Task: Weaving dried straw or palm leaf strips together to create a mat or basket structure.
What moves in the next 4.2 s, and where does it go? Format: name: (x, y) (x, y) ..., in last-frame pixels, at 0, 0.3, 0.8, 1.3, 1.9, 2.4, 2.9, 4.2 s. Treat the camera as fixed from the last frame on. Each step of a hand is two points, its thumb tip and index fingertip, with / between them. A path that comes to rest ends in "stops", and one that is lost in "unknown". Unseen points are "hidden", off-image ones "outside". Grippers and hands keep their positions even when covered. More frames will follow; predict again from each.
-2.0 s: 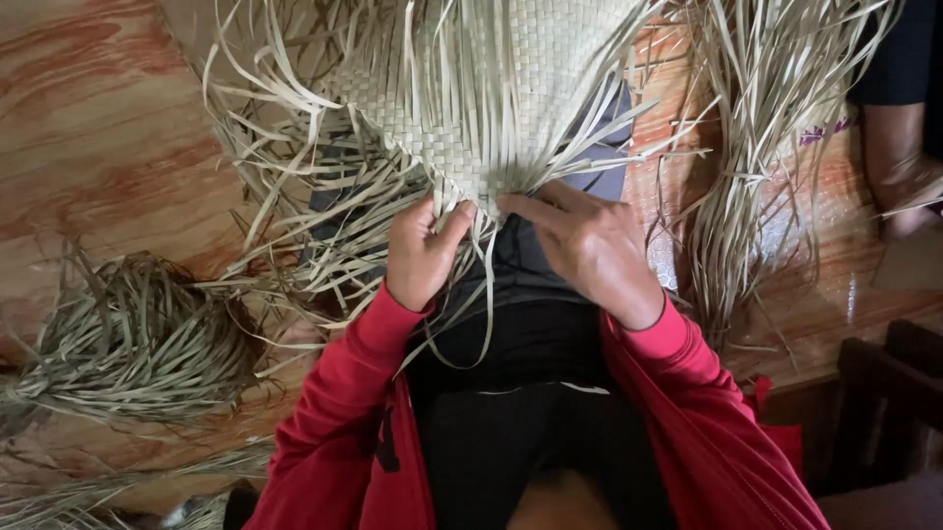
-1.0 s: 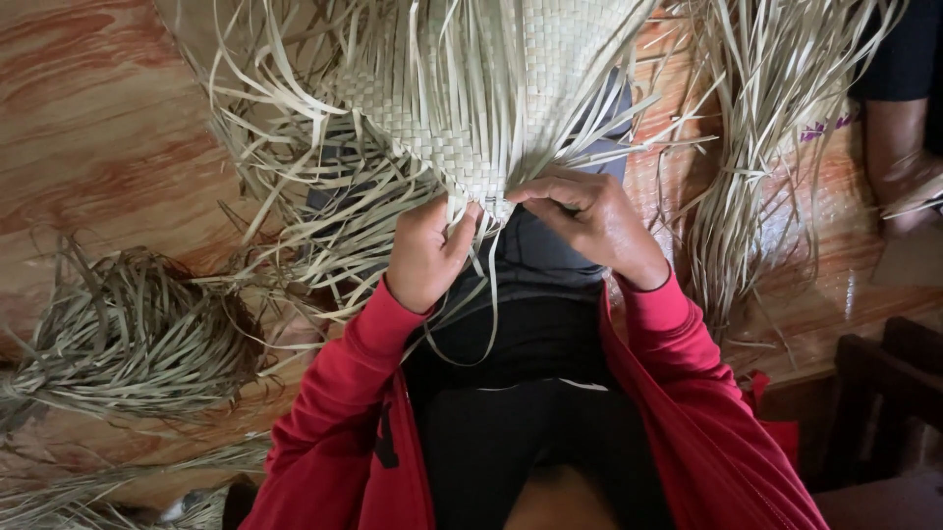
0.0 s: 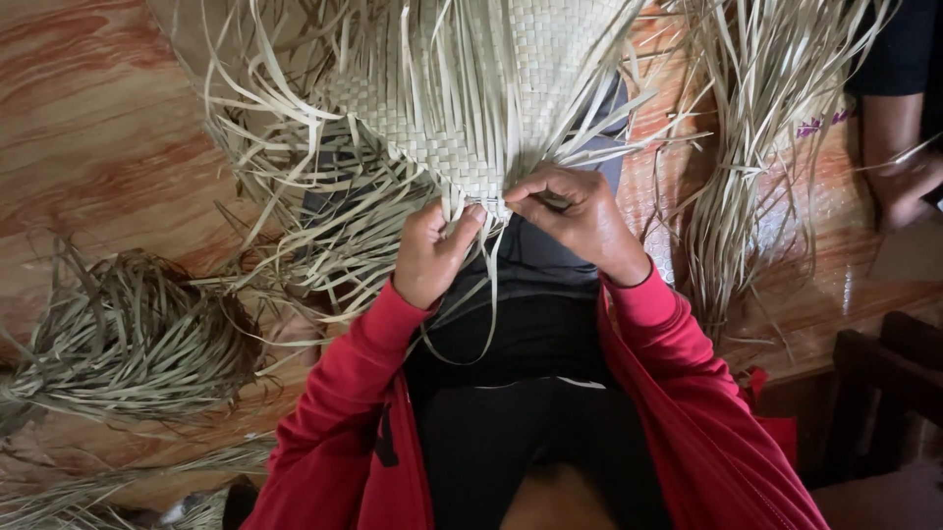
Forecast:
woven palm leaf mat: (476, 81) (475, 77) (469, 77) (474, 78) (463, 73) (461, 76) (457, 85) (467, 82)
long dried palm leaf strip: hidden hidden hidden hidden (388, 316) (345, 423) (360, 368) (397, 367)
left hand: (479, 210)/(466, 236) (451, 213)/(439, 219) (451, 198)/(456, 193) (456, 211)/(474, 207) outside/(300, 527) (462, 252)/(460, 247) (455, 205)/(469, 205) (477, 183)/(452, 215)
right hand: (514, 204)/(510, 195) (517, 201)/(515, 193) (512, 195)/(510, 188) (511, 200)/(511, 194) (503, 196)/(498, 190) (504, 187)/(500, 180) (502, 195)/(499, 192) (496, 190)/(501, 195)

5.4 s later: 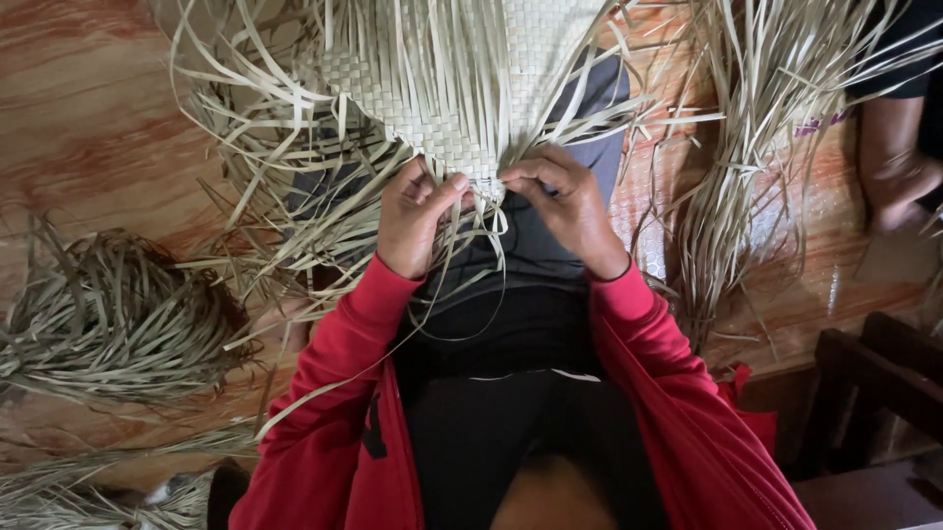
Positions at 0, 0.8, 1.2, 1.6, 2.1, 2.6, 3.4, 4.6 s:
small metal weaving needle tool: (494, 180) (535, 179) (487, 181) (485, 181) (480, 183) (528, 175) (539, 170) (487, 173)
long dried palm leaf strip: (386, 358) (387, 356) (388, 353) (389, 353) (392, 354) (379, 348) (397, 354) (409, 334)
left hand: (459, 182)/(447, 181) (468, 181)/(455, 193) (462, 185)/(455, 184) (459, 191)/(448, 187) (457, 186)/(447, 190) (454, 179)/(441, 197) (466, 173)/(445, 201) (471, 172)/(449, 182)
right hand: (504, 180)/(500, 173) (482, 190)/(490, 189) (486, 183)/(500, 181) (487, 186)/(500, 184) (485, 185)/(497, 185) (465, 212)/(458, 212) (456, 209)/(481, 183) (489, 180)/(497, 187)

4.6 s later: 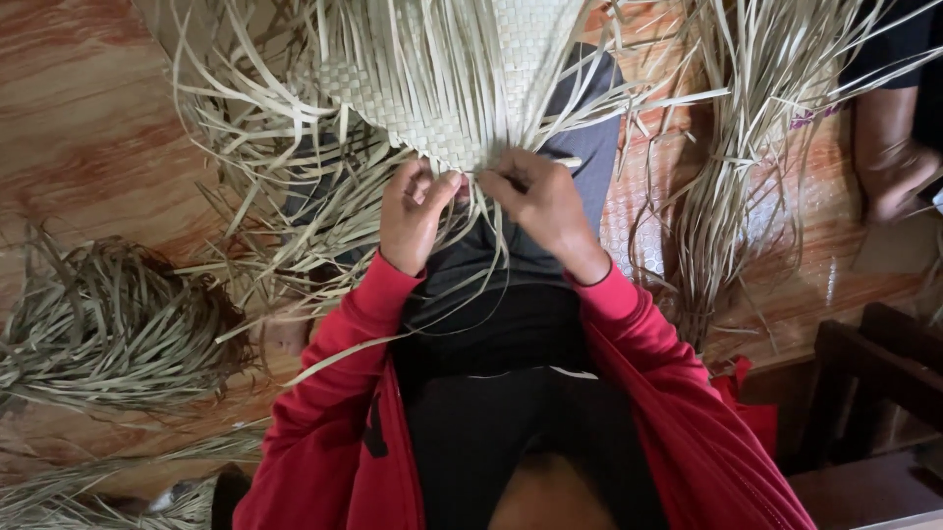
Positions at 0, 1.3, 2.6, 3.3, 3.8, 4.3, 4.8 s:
woven palm leaf mat: (451, 68) (456, 63) (440, 40) (436, 16) (405, 19) (434, 17) (426, 18)
small metal weaving needle tool: (480, 174) (539, 166) (467, 144) (458, 152) (457, 141) (454, 138) (447, 143)
long dried palm leaf strip: hidden hidden hidden hidden (409, 179) (74, 191) (106, 180)
left hand: (465, 174)/(443, 183) (458, 188)/(454, 203) (230, 299)/(180, 292) (438, 161)/(433, 157) (387, 166)/(401, 171) outside outside
right hand: (482, 181)/(490, 188) (467, 206)/(488, 197) (481, 164)/(476, 147) (467, 159)/(465, 153) (458, 146)/(465, 138) (455, 143)/(454, 135) (443, 144)/(445, 139)

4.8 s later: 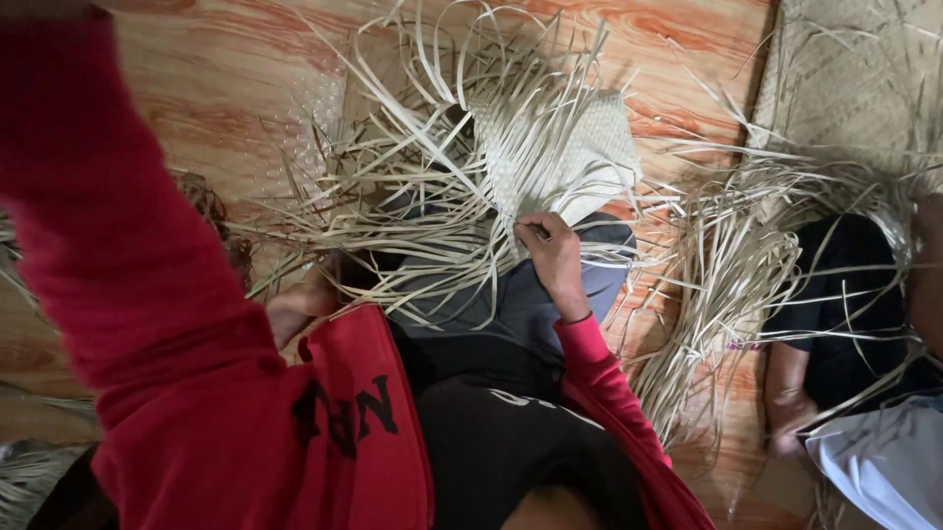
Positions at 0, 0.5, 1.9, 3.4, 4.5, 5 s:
woven palm leaf mat: (553, 147) (557, 168) (551, 175) (545, 186) (535, 188) (557, 185)
small metal weaving needle tool: (520, 225) (526, 233) (525, 238) (526, 246) (564, 267) (631, 308)
thin dried palm leaf strip: hidden hidden hidden hidden (533, 253) (576, 281)
left hand: (122, 21)/(91, 10) (487, 238)/(494, 237) (500, 232)/(497, 227) (504, 242)/(487, 247) (509, 238)/(494, 246) (504, 242)/(479, 250)
right hand: (517, 224)/(520, 222) (528, 235)/(532, 236) (532, 242)/(532, 240) (535, 255)/(531, 247) (591, 287)/(563, 268) (631, 315)/(633, 311)

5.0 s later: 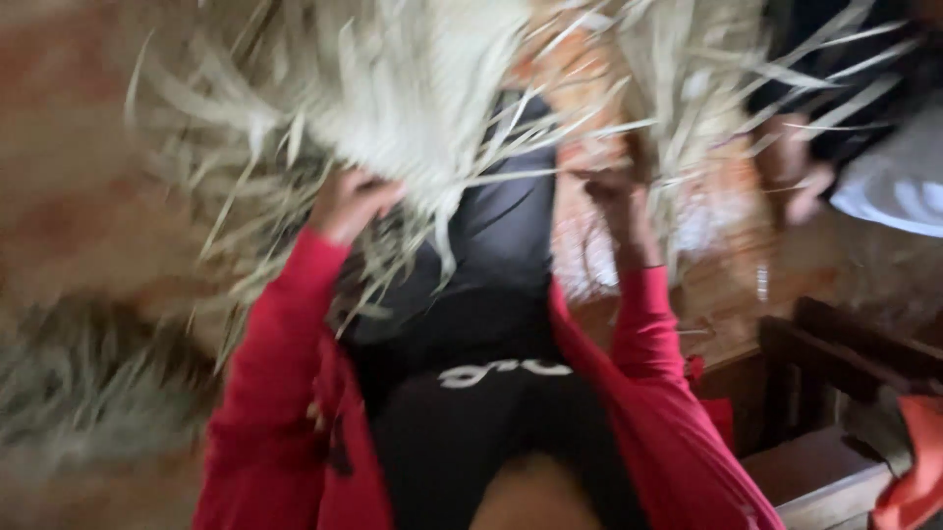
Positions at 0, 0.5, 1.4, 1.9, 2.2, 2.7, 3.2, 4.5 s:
woven palm leaf mat: (427, 88) (410, 67) (405, 97) (404, 100) stops
small metal weaving needle tool: (586, 174) (543, 181) (446, 196) (443, 197) (455, 197) (570, 177) (472, 174) (487, 180)
thin dried palm leaf strip: (516, 175) hidden hidden hidden (445, 196) (500, 184) (458, 186) (464, 191)
left hand: (408, 190)/(388, 211) (403, 195)/(382, 218) (282, 243)/(296, 210) (392, 197)/(403, 211) (400, 175)/(398, 185) (408, 177)/(399, 185) stops
right hand: (590, 181)/(589, 177) (571, 177)/(572, 168) (434, 205)/(445, 199) (435, 201)/(445, 194) (455, 200)/(460, 193) (560, 183)/(568, 183) (465, 184)/(471, 172) (480, 192)/(490, 188)

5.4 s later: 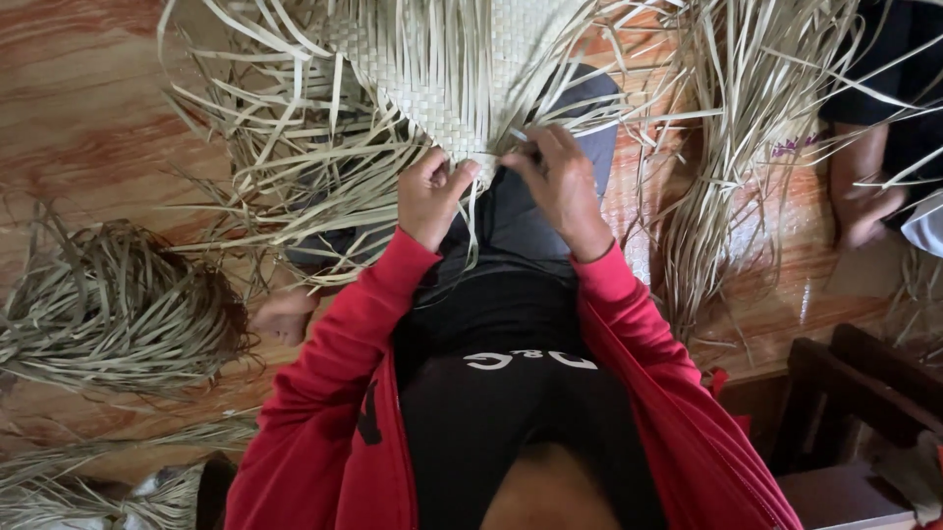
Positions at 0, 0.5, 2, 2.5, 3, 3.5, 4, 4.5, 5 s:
woven palm leaf mat: (457, 59) (465, 66) (465, 70) (463, 74) (463, 74) (459, 80) stops
small metal weaving needle tool: (519, 135) (488, 175) (486, 168) (482, 169) (483, 171) (478, 175) stops
left hand: (475, 164)/(454, 184) (471, 178)/(444, 191) (471, 169)/(450, 186) (461, 179)/(453, 188) (461, 182)/(459, 190) (456, 182)/(452, 182) stops
right hand: (504, 157)/(518, 135) (509, 179)/(494, 176) (492, 167)/(487, 171) (495, 169)/(486, 172) (493, 166)/(488, 169) (489, 172)/(478, 171) stops

